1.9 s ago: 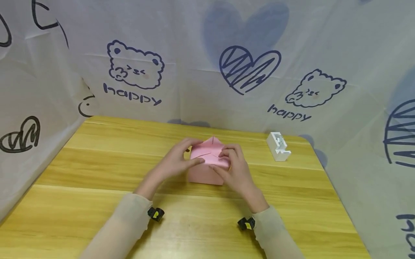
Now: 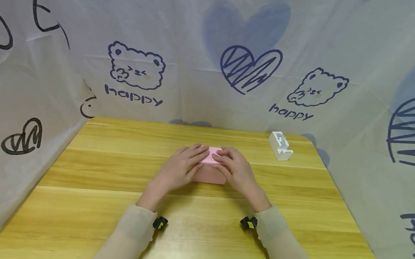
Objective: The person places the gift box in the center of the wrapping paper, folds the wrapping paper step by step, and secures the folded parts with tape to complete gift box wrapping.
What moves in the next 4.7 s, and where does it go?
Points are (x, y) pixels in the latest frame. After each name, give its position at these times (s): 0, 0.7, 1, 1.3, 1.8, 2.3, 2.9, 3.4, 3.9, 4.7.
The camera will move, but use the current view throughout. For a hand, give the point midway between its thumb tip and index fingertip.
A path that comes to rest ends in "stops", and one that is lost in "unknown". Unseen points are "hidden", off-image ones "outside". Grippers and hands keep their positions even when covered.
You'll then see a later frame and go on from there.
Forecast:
piece of clear tape: hidden hidden (289, 147) (285, 148) (285, 147) (286, 153) (285, 155) (285, 157) (284, 159) (274, 154)
right hand: (212, 159) (272, 141) (286, 145) (282, 147) (282, 148) (283, 147) (282, 153) (282, 157) (280, 157) (268, 156)

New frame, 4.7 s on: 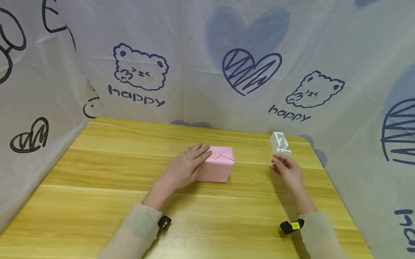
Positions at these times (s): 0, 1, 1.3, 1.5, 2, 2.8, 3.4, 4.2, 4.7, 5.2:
pink paper-wrapped gift box: hidden (216, 163) (216, 164) (217, 164) (216, 164) (216, 163) (216, 163) (215, 163) (213, 153) (204, 150)
piece of clear tape: (274, 154) (217, 159) (218, 161) (218, 161) (218, 162) (217, 163) hidden hidden hidden hidden
right hand: (268, 155) (216, 162) (216, 164) (217, 165) (217, 164) (215, 167) (230, 163) (230, 149) (226, 148) (217, 150)

